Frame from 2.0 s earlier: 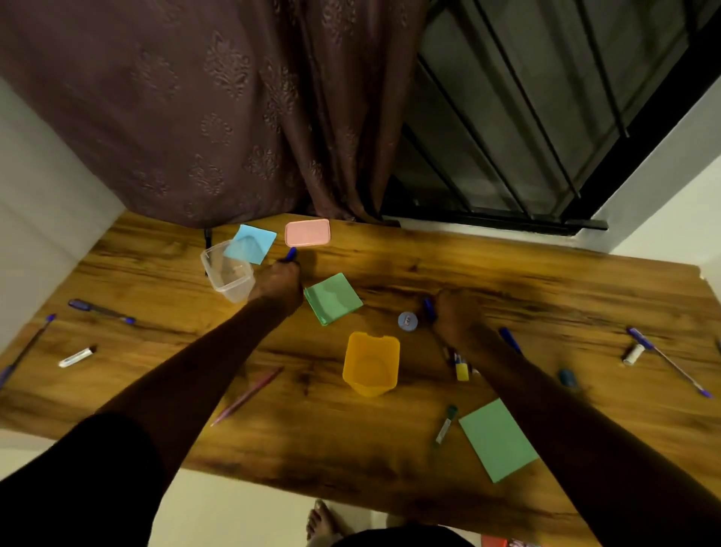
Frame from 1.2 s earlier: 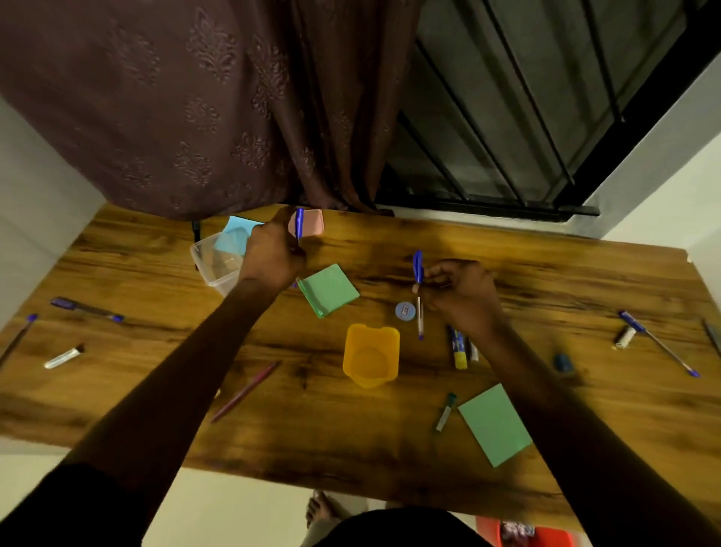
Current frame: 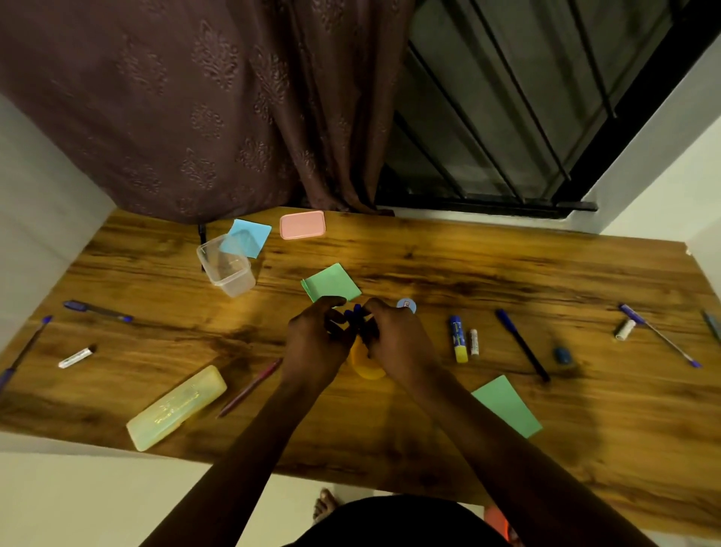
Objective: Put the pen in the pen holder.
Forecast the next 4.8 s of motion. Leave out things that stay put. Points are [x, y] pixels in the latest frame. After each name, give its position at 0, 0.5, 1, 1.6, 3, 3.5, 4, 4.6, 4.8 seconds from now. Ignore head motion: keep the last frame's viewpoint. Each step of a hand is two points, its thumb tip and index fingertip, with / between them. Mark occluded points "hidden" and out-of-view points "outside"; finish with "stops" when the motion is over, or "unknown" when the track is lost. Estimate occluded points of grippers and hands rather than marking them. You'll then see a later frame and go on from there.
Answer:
blue-capped ballpoint pen: [348, 323] [358, 324] [368, 327] [368, 327] hidden hidden hidden hidden hidden
blue-capped ballpoint pen: [360, 320] [369, 324] [377, 327] [377, 327] hidden hidden hidden hidden hidden
dark pen with blue cap: [523, 344] [523, 344] [507, 326] [494, 312] [362, 340] [364, 345] hidden hidden hidden
pink pen: [251, 387] [251, 387] [251, 387] [251, 387] [272, 360] [327, 336] [373, 336] [367, 315] [364, 321]
left hand: [358, 323]/[343, 296] [378, 313]/[376, 287] [472, 337]/[477, 323] [446, 339]/[442, 325] [271, 370]/[274, 356] [323, 345]/[328, 324] [370, 337]/[374, 332] [357, 341]/[366, 338] [354, 344]/[363, 340]
right hand: [364, 329]/[361, 301] [426, 309]/[423, 297] [505, 335]/[508, 315] [492, 326]/[485, 315] [370, 345]/[371, 339] [380, 327]/[375, 307] [387, 342]/[379, 330] [379, 327]/[371, 316] [371, 326]/[369, 322]

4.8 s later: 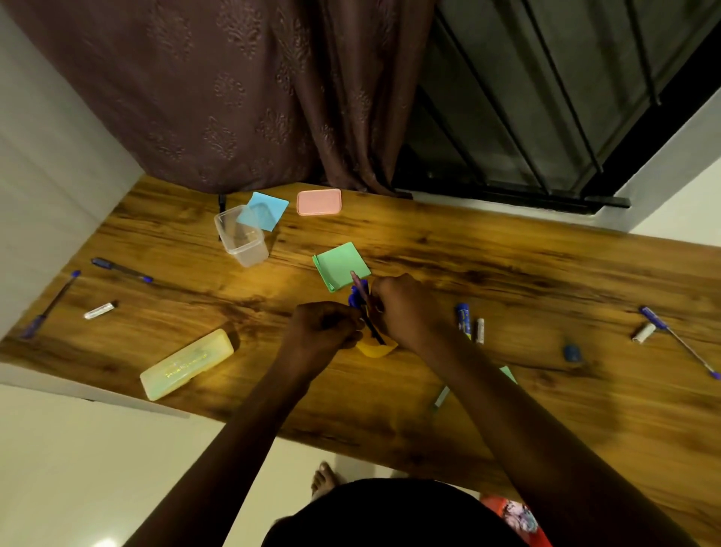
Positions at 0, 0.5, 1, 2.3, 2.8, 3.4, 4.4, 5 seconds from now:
clear pen with blue cap: [680, 342] [680, 342] [680, 342] [671, 317] [639, 313] [563, 297] [350, 303] [355, 311]
gray-blue grip pen: outside outside outside outside outside [700, 323] [408, 283] [369, 299]
left hand: [354, 321]/[363, 317] [374, 312]/[380, 308] [512, 313]/[518, 304] [717, 326]/outside [685, 316]/[684, 316] [601, 299]/[604, 295] [359, 311]/[355, 314] [352, 324]/[351, 315]
right hand: [374, 306]/[372, 301] [394, 306]/[391, 295] [563, 317]/[557, 311] [713, 347]/[708, 337] outside [718, 338]/[708, 336] [407, 284]/[409, 272] [371, 298]/[367, 285]

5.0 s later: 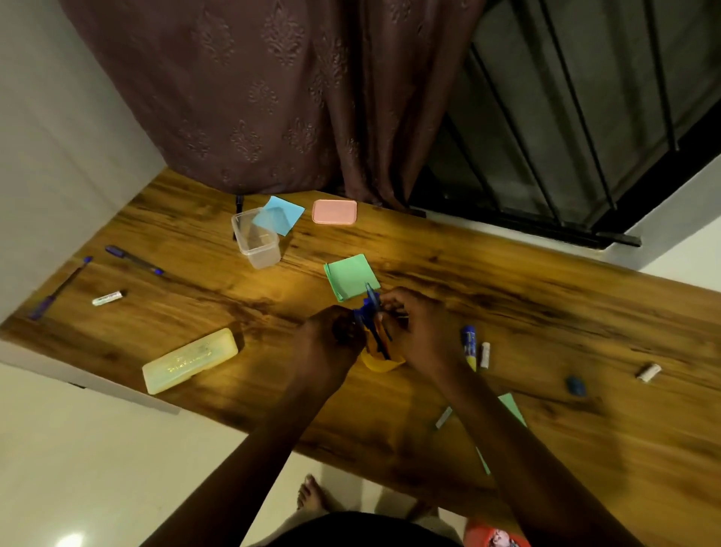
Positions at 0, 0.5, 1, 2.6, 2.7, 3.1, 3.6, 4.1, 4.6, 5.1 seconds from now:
slim pen with blue cap: [134, 261] [134, 261] [134, 261] hidden [141, 245] [143, 215] [261, 258] [361, 319] [363, 325] hidden
black pen with blue cap: [238, 215] [238, 215] [238, 215] hidden [200, 211] [199, 217] [316, 255] [400, 316] [379, 325] hidden
left hand: [360, 335]/[360, 327] [335, 302]/[329, 301] [178, 271]/[185, 274] unknown
right hand: [382, 312]/[379, 298] [376, 284]/[376, 272] [263, 216]/[258, 211] unknown

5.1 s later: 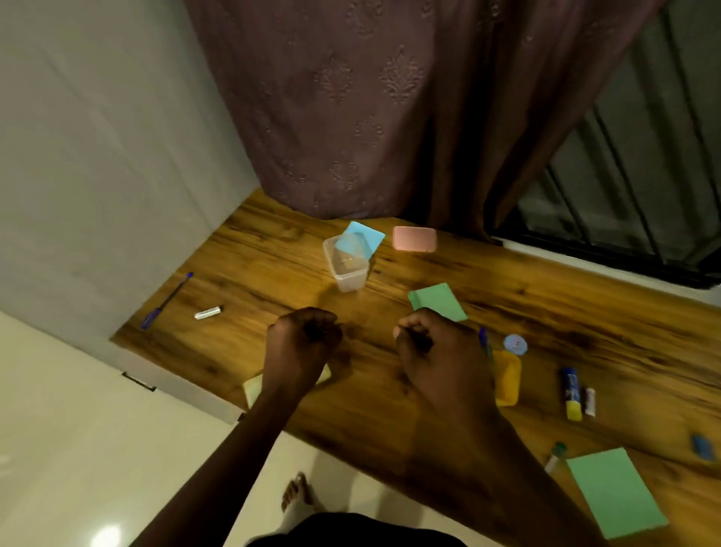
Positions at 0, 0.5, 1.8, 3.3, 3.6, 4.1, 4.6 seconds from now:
thin blue ballpoint pen: [167, 300] [167, 300] [257, 264] hidden hidden hidden hidden
yellow pen holder: [505, 377] [505, 377] [505, 377] [482, 374] [485, 376] [596, 359] outside
left hand: [336, 333]/[335, 324] [172, 322]/[170, 320] [232, 290]/[237, 281] [468, 404]/[466, 343] [478, 404]/[479, 347] [589, 387]/[583, 337] outside
right hand: [397, 330]/[400, 331] [213, 307]/[207, 302] [256, 273]/[260, 267] [515, 384]/[517, 358] [512, 414]/[518, 360] [620, 395]/[651, 346] outside

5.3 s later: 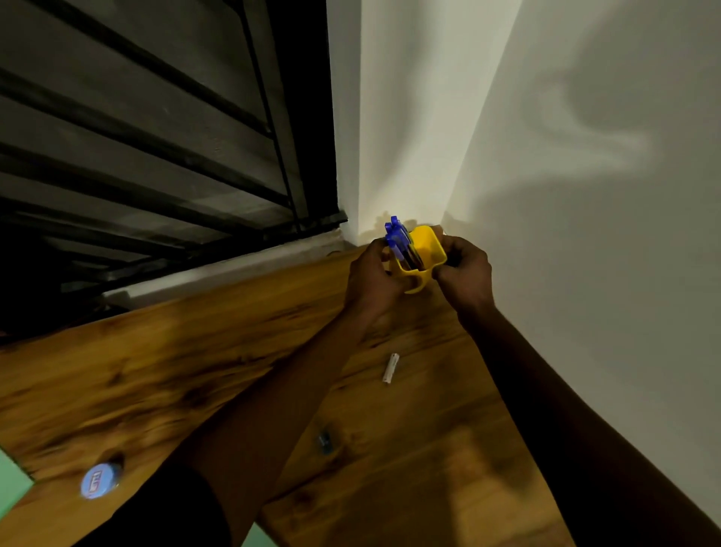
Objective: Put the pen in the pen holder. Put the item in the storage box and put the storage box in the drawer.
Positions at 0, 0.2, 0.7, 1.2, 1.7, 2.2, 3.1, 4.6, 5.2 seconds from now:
small white battery: [209, 483] [209, 483] [209, 483] [209, 483] [209, 483] [209, 483] [209, 483] [97, 524] outside
left hand: [421, 280]/[397, 242] [421, 283]/[391, 243] [259, 336]/[240, 301] outside outside outside outside outside outside
right hand: [438, 278]/[428, 246] [431, 269]/[434, 243] [299, 332]/[290, 296] outside outside outside outside [80, 532]/[91, 516] outside

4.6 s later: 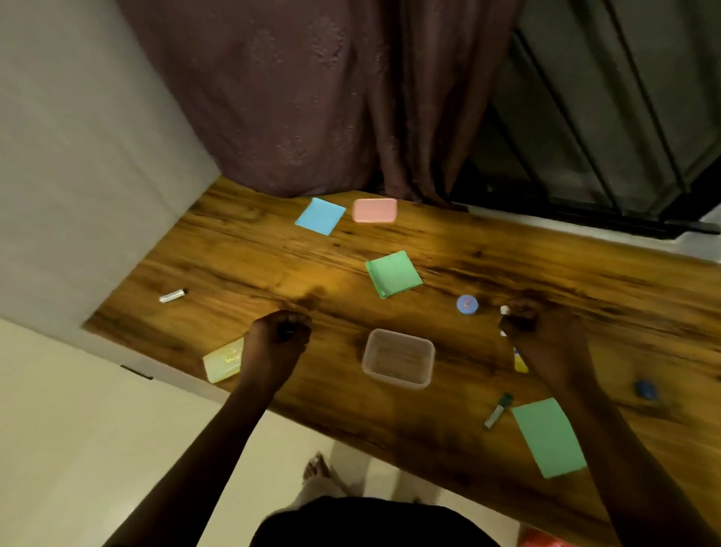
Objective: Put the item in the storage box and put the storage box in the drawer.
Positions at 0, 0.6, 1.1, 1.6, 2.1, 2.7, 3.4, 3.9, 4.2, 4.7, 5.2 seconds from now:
small white battery: [504, 321] [379, 302] [369, 314] [386, 357] [378, 364] [384, 365] [384, 365] [384, 365] [384, 365] hidden hidden
small white battery: [172, 295] [177, 294] [198, 282] [309, 302] [347, 348] [370, 348] [378, 362] [378, 362] [378, 362] hidden hidden
left hand: [303, 332]/[310, 325] [174, 302]/[174, 283] [187, 286]/[191, 280] [300, 305]/[304, 297] [343, 337]/[340, 336] [363, 327]/[365, 326] [373, 316]/[374, 317] [536, 337]/[542, 337] [650, 351]/[655, 352] outside outside
right hand: [501, 318]/[504, 315] [375, 299]/[380, 289] [364, 309]/[367, 295] [382, 354]/[385, 347] [381, 358]/[389, 350] [384, 352]/[388, 347] [402, 345]/[407, 349] [598, 374]/[598, 371] [720, 404]/outside outside outside

